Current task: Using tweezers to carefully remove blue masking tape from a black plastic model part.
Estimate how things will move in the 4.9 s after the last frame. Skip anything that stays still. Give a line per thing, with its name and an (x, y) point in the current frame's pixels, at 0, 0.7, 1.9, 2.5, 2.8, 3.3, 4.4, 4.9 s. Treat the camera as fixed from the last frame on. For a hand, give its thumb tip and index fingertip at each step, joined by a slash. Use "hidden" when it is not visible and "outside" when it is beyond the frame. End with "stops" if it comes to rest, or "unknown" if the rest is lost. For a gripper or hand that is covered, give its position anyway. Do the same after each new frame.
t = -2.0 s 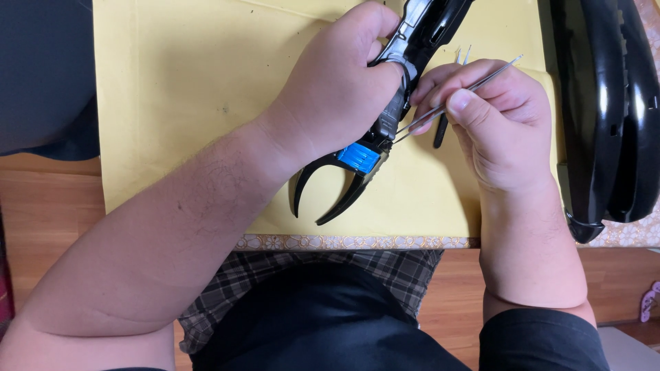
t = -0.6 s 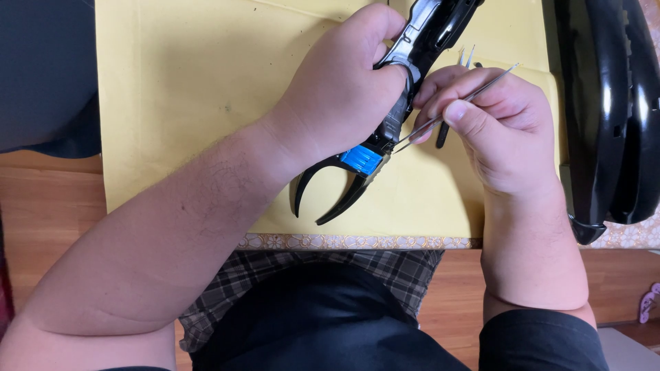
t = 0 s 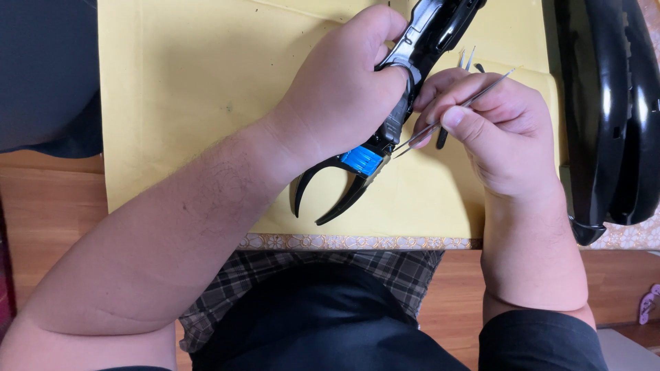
black pronged model part with blue tape: (407, 91) (415, 61) (416, 60) (414, 65) (416, 67) (415, 66) (403, 70) (402, 72)
curved metal tweezers: (454, 111) (569, 70) (505, 96) (485, 98) (481, 97) (531, 87) (435, 110) (422, 113)
left hand: (388, 75)/(396, 66) (414, 40)/(433, 20) (424, 42)/(441, 28) (420, 49)/(437, 36) (421, 51)/(438, 40) (413, 49)/(433, 34) (409, 54)/(423, 18) (403, 45)/(425, 14)
right hand: (444, 112)/(431, 128) (580, 62)/(545, 74) (506, 107)/(495, 92) (485, 109)/(476, 93) (477, 105)/(469, 96) (531, 89)/(508, 90) (407, 119)/(405, 113) (400, 118)/(394, 118)

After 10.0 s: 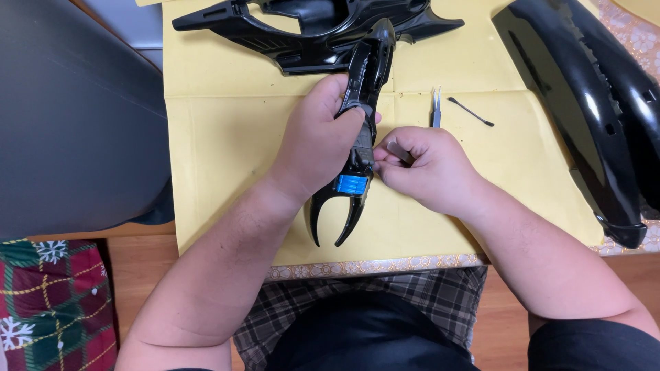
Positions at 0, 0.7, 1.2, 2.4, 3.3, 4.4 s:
black pronged model part with blue tape: (364, 126) (365, 126) (365, 126) (361, 148) (363, 151) (358, 137)
curved metal tweezers: (400, 151) (400, 153) (401, 153) (407, 164) (404, 171) (410, 161)
left hand: (357, 108)/(372, 82) (357, 108)/(371, 82) (359, 107)/(374, 81) (358, 133)/(352, 131) (358, 134)/(351, 132) (350, 117)/(339, 117)
right hand: (381, 166)/(377, 160) (382, 166)/(378, 161) (382, 165)/(378, 160) (401, 167)/(401, 164) (391, 174)/(392, 175) (379, 171)/(380, 178)

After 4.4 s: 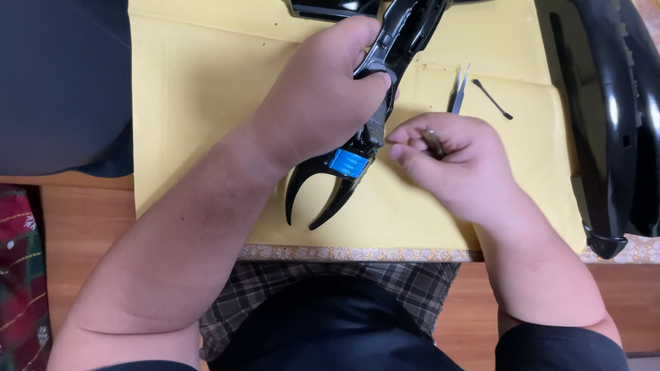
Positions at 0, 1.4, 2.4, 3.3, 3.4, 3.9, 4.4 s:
curved metal tweezers: (433, 143) (419, 147) (418, 148) (422, 148) (421, 148) (414, 154) (418, 149)
left hand: (373, 79)/(363, 76) (369, 88)/(364, 82) (374, 85)/(371, 81) (376, 83)/(380, 80) (374, 83)/(378, 80) (375, 86)/(376, 83) (376, 84)/(387, 79)

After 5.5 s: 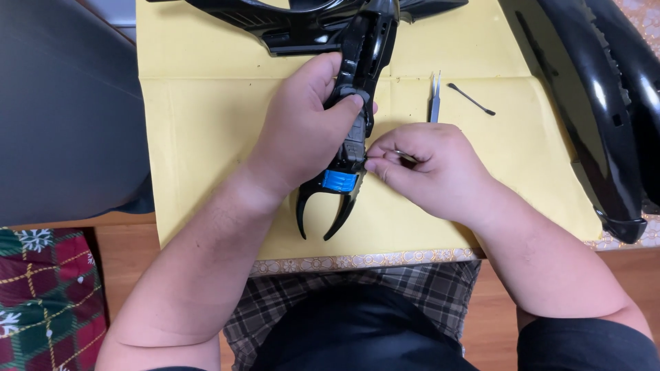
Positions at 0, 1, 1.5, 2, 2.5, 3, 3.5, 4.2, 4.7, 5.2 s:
black pronged model part with blue tape: (357, 118) (358, 123) (358, 125) (358, 123) (355, 119) (355, 112) (367, 153) (381, 121) (405, 110) (403, 103)
curved metal tweezers: (404, 157) (399, 166) (384, 179) (390, 169) (424, 142) (441, 136) (460, 110) (457, 142) (471, 138) (592, 88)
left hand: (353, 100)/(371, 85) (347, 104)/(356, 103) (348, 106)/(347, 110) (346, 104)/(349, 106) (356, 99)/(370, 84) (367, 97)/(378, 63) (383, 130)/(406, 125) (361, 87)/(395, 94) (360, 169)/(385, 85) (355, 161)/(376, 81)
right hand: (368, 163)/(370, 161) (374, 165)/(374, 165) (376, 164)/(386, 168) (382, 159)/(380, 157) (406, 139)/(394, 139) (403, 134)/(404, 138) (440, 85)/(427, 42) (458, 95)/(452, 58) (487, 89)/(495, 47) outside/(641, 30)

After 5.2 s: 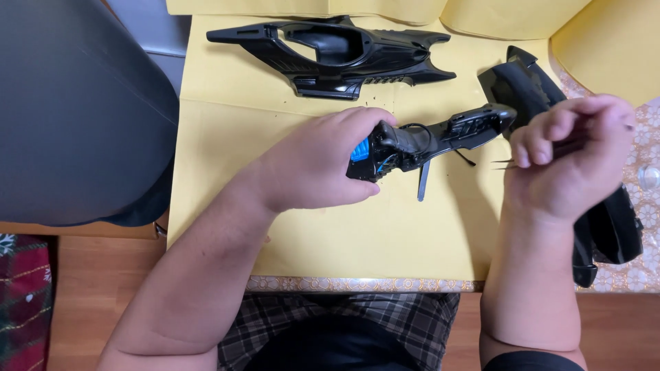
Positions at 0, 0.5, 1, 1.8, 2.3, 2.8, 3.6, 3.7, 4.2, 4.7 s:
black pronged model part with blue tape: (412, 144) (404, 148) (397, 136) (394, 126) (379, 144) (375, 141) (379, 142) stops
curved metal tweezers: (552, 150) (516, 178) (442, 188) hidden hidden hidden hidden hidden hidden hidden
black cotton swab: (464, 158) (464, 158) (464, 158) (456, 154) (469, 151) (422, 175) (392, 172) (392, 172) (390, 172) (380, 195)
left hand: (368, 187)/(392, 125) (361, 183)/(393, 134) (353, 163)/(381, 127) (358, 166)/(376, 116) (347, 179)/(368, 135) (341, 174)/(358, 137) (339, 160)/(362, 137) stops
right hand: (615, 108)/(583, 114) (579, 127)/(523, 145) (413, 176)/(415, 170) (465, 153)/(463, 153) (476, 161)/(473, 166) (425, 183)/(407, 151) (401, 173)/(394, 172) (398, 175)/(393, 172) (396, 175)/(392, 175) (387, 195)/(389, 201)

